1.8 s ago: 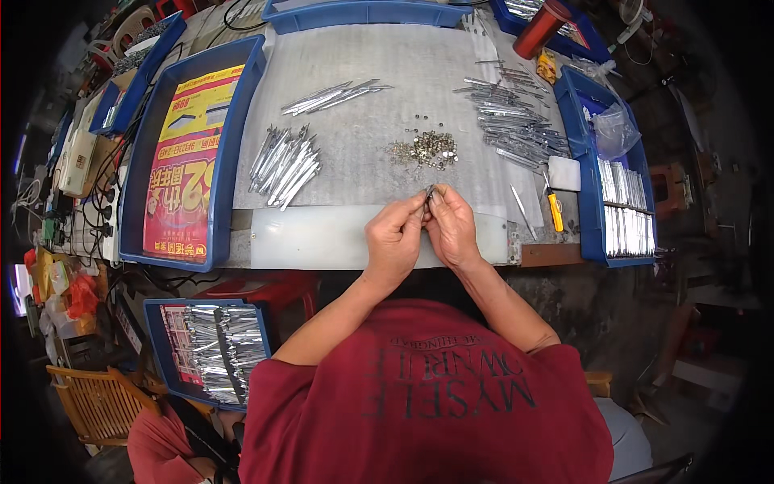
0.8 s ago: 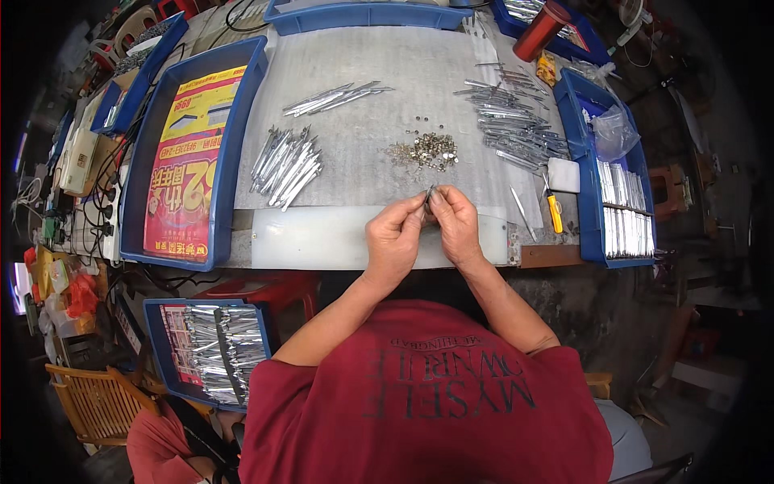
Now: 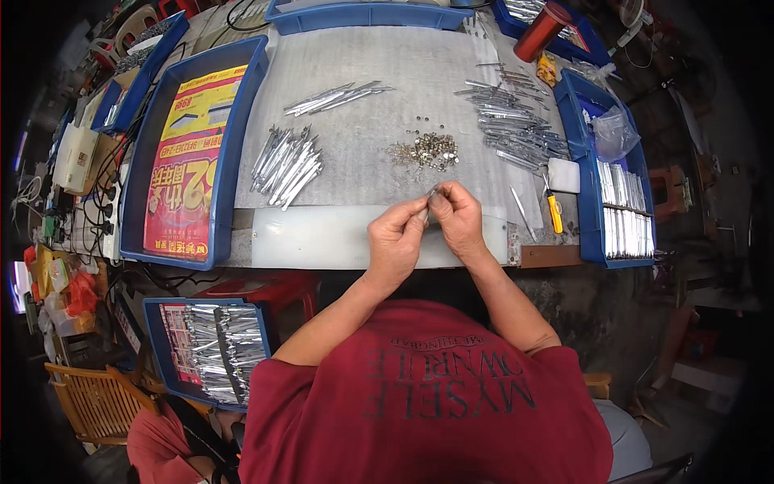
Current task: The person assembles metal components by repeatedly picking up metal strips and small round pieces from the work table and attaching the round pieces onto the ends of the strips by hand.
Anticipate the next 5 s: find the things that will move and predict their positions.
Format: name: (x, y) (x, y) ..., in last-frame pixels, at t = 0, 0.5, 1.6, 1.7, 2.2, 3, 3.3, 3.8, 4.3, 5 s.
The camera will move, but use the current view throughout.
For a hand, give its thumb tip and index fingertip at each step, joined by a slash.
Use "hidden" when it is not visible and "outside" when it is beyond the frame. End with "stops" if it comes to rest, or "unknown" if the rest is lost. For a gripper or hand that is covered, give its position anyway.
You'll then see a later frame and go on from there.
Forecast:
silver metal strip: (428, 201) (429, 201) (436, 212) (436, 212) (437, 214) (423, 219) (409, 238) hidden hidden hidden
left hand: (422, 211)/(427, 197) (424, 212)/(429, 198) (430, 214)/(437, 200) (430, 214)/(437, 200) (432, 220)/(438, 209) (406, 235)/(421, 221) (392, 259)/(405, 242) (427, 242)/(444, 228) (446, 238)/(455, 227) (304, 171)/(306, 161)
right hand: (437, 188)/(431, 193) (439, 190)/(435, 192) (442, 200)/(442, 204) (443, 202)/(444, 205) (446, 204)/(448, 208) (460, 207)/(461, 208) (468, 218)/(470, 219) (481, 214)/(474, 217) stops

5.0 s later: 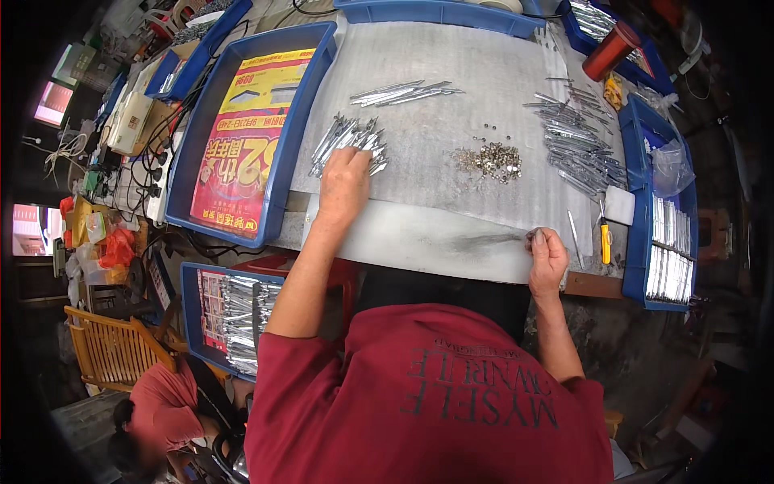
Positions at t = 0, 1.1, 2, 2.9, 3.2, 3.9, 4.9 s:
silver metal strip: hidden (432, 119) (451, 216) (463, 207) (466, 212) stops
left hand: (365, 162)/(369, 152) (422, 125)/(420, 118) (441, 223)/(444, 218) (459, 217)/(459, 206) (462, 218)/(463, 209) (467, 221)/(468, 214) (469, 222)/(471, 215)
right hand: (538, 233)/(530, 234) (533, 232)/(526, 237) (489, 194)/(492, 193) (485, 213)/(483, 213) stops

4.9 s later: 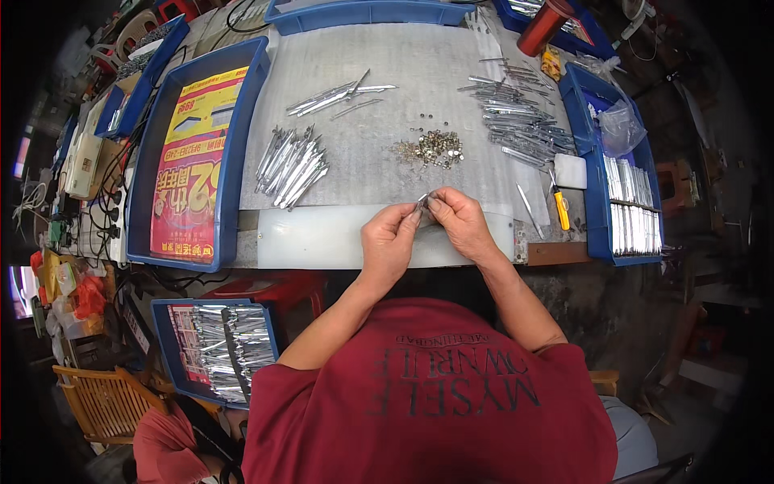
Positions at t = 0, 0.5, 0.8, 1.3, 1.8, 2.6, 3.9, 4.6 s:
silver metal strip: (420, 203) (414, 201) (407, 200) (409, 201) (411, 201) (409, 199) (430, 200) (434, 197)
left hand: (417, 213)/(419, 206) (413, 209)/(414, 202) (404, 209)/(405, 201) (407, 210)/(406, 202) (408, 210)/(407, 203) (407, 209)/(407, 202) (423, 207)/(429, 194) (426, 206)/(431, 192)
right hand: (431, 200)/(426, 203) (435, 201)/(430, 203) (470, 172)/(470, 165) (456, 168)/(459, 167) (461, 172)/(462, 171) (462, 172)/(460, 173) (441, 195)/(440, 196) (445, 189)/(432, 200)

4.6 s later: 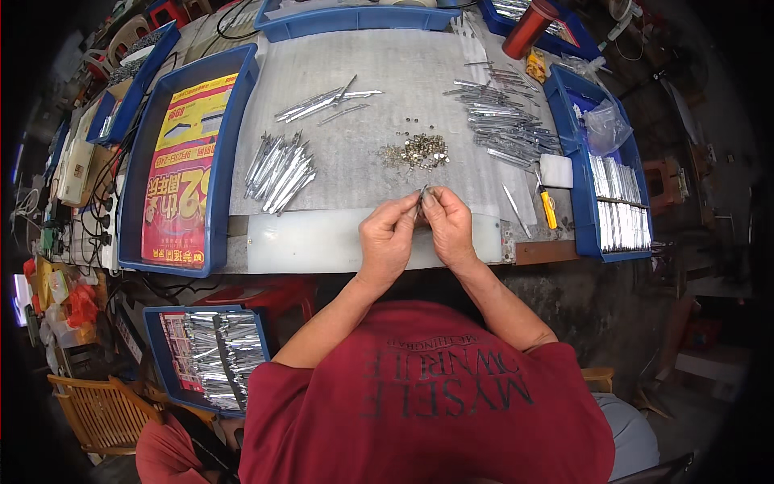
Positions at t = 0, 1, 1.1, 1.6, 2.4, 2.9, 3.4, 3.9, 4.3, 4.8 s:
silver metal strip: (421, 200) (425, 198) (424, 197) (424, 198) (430, 208) (432, 208) (433, 209) (434, 210) (414, 222) hidden
right hand: (431, 191)/(418, 203) (436, 183)/(432, 188) (434, 187)/(427, 193) (433, 190)/(432, 192) (433, 197)/(432, 200) (435, 203)/(435, 205) (440, 205)/(442, 206) (440, 205)/(441, 207) (466, 211)/(466, 213) (470, 215)/(469, 218)

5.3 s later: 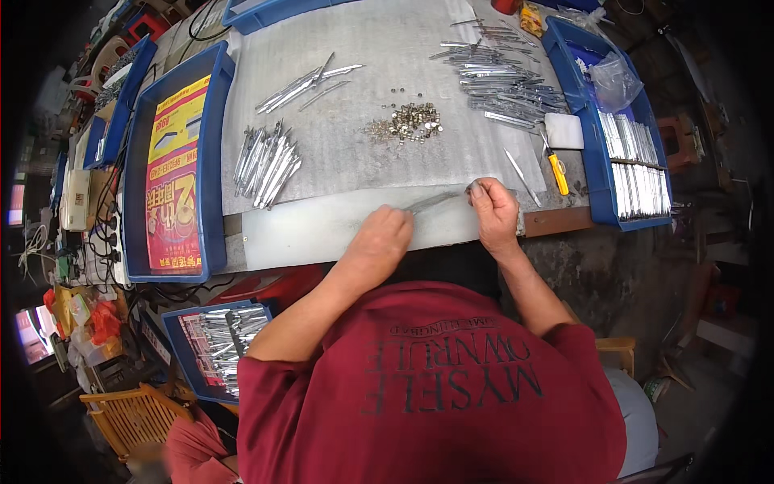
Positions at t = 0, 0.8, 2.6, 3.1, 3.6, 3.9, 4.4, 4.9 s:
silver metal strip: hidden hidden (428, 198) (429, 202) (396, 191) (394, 194) (391, 192) (393, 182)
left hand: (400, 237)/(414, 218) (277, 173)/(278, 160) (414, 208)/(413, 200) (421, 210)/(419, 207) (388, 199)/(385, 195) (389, 203)/(384, 199) (387, 200)/(381, 197) (386, 192)/(389, 187)
right hand: (474, 186)/(472, 190) (478, 186)/(475, 191) (446, 191)/(444, 184) (441, 192)/(437, 192) (420, 153)/(422, 147) (412, 148)/(417, 148) (419, 148)/(421, 147) (417, 181)/(419, 182)

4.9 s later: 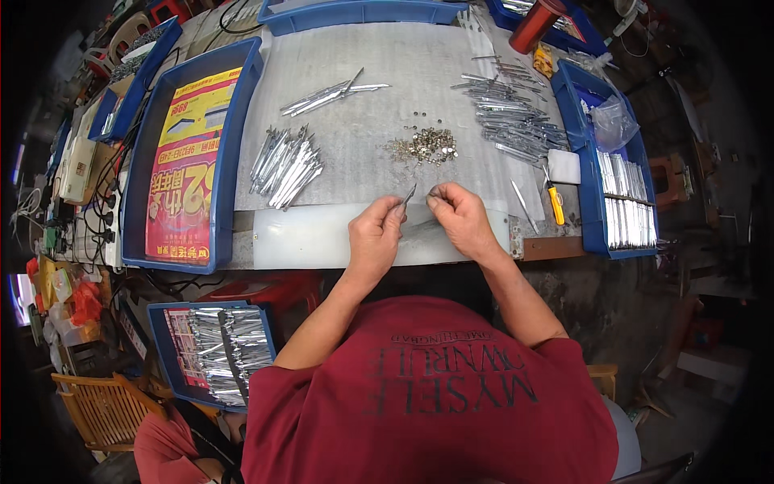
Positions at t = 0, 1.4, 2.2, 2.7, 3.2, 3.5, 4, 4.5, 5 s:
left hand: (401, 207)/(403, 202) (417, 212)/(423, 209) (416, 216)/(419, 212) (416, 214)/(419, 210) (417, 211)/(422, 208) (419, 211)/(422, 210) (408, 208)/(412, 207) stops
right hand: (431, 200)/(431, 201) (430, 205)/(425, 207) (429, 208)/(430, 204) (425, 203)/(428, 203) (429, 201)/(422, 203) (434, 195)/(430, 198) (464, 162)/(465, 157) stops

